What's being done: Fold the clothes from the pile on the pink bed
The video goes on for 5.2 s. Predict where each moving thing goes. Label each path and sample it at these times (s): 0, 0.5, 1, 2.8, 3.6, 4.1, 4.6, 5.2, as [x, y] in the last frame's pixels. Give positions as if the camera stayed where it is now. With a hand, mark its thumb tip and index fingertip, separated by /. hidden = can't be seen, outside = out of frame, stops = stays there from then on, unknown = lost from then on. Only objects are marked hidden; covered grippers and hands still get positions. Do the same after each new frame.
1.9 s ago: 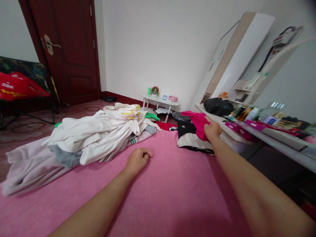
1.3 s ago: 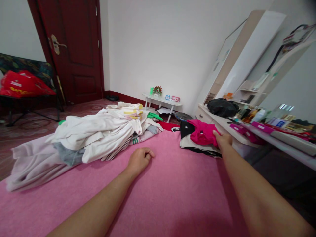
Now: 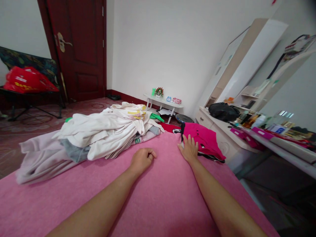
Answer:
white T-shirt with yellow print: [122, 115] [122, 115] [122, 115] [169, 181] [183, 201] [172, 191] [157, 202] [162, 178]
left hand: [150, 157]/[156, 157] [150, 157]/[156, 158] [149, 159]/[156, 159] outside [176, 174]/[176, 156] [157, 136]/[153, 132] [153, 129]/[146, 129] [150, 129]/[141, 129]
right hand: [181, 143]/[186, 135] [172, 151]/[175, 145] [168, 162]/[174, 155] [172, 167]/[161, 162] [189, 161]/[185, 141] [211, 153]/[214, 149] [163, 189]/[165, 180] [202, 153]/[205, 153]

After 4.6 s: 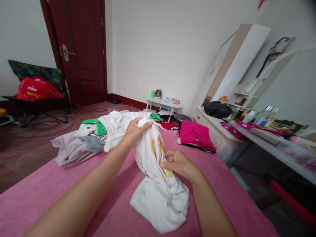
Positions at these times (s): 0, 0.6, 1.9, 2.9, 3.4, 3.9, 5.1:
white T-shirt with yellow print: [158, 176] [161, 161] [167, 166] [174, 162] [183, 150] [168, 178] [171, 157]
left hand: [153, 123]/[148, 124] [150, 123]/[144, 124] [169, 146]/[164, 144] [156, 159]/[156, 151] [127, 116]/[127, 112] [155, 162]/[155, 140] [132, 125]/[134, 113]
right hand: [161, 165]/[163, 161] [189, 139]/[192, 139] [180, 140]/[180, 138] [206, 130]/[201, 129] unknown

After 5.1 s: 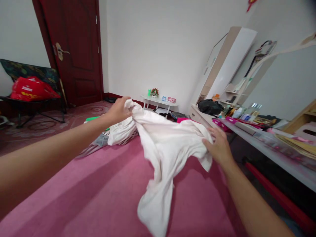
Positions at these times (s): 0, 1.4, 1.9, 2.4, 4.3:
white T-shirt with yellow print: [167, 148] hidden [165, 181] [170, 176] [160, 174]

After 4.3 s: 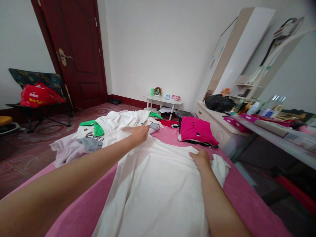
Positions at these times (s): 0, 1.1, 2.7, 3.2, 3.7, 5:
white T-shirt with yellow print: [163, 184] [165, 179] [159, 211] [167, 204] [174, 199] [165, 181]

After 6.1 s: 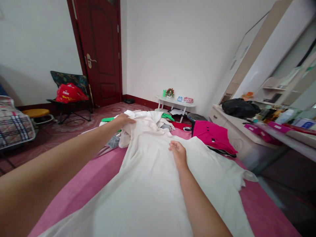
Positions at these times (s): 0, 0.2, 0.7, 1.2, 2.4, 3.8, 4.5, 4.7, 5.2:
white T-shirt with yellow print: [165, 184] [163, 186] [163, 200] [148, 209] [183, 190] [177, 172] [175, 169] [176, 170] [180, 178]
left hand: [136, 123]/[131, 120] [135, 117]/[133, 114] [156, 161]/[162, 142] [110, 185]/[105, 182] outside [166, 160]/[168, 153] stops
right hand: [171, 143]/[171, 142] [169, 143]/[168, 142] [170, 141]/[168, 139] [165, 145]/[169, 139] [185, 148]/[190, 140] [170, 137]/[170, 136] [165, 128]/[166, 128] [167, 131]/[168, 129] [185, 148]/[188, 152]

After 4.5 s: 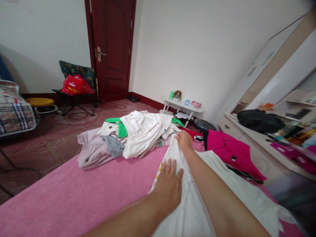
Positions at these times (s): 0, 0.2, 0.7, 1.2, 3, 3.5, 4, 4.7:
white T-shirt with yellow print: [193, 197] [193, 198] [198, 210] [196, 212] outside outside [176, 223] [190, 208]
left hand: [182, 183]/[182, 170] [182, 183]/[182, 169] [182, 184]/[182, 170] [182, 184]/[182, 170] [205, 196]/[196, 173] [206, 165]/[206, 161] [186, 164]/[185, 165] [184, 175]/[192, 158]
right hand: [176, 137]/[176, 137] [177, 140]/[179, 138] [200, 165]/[204, 170] [213, 162]/[210, 158] unknown

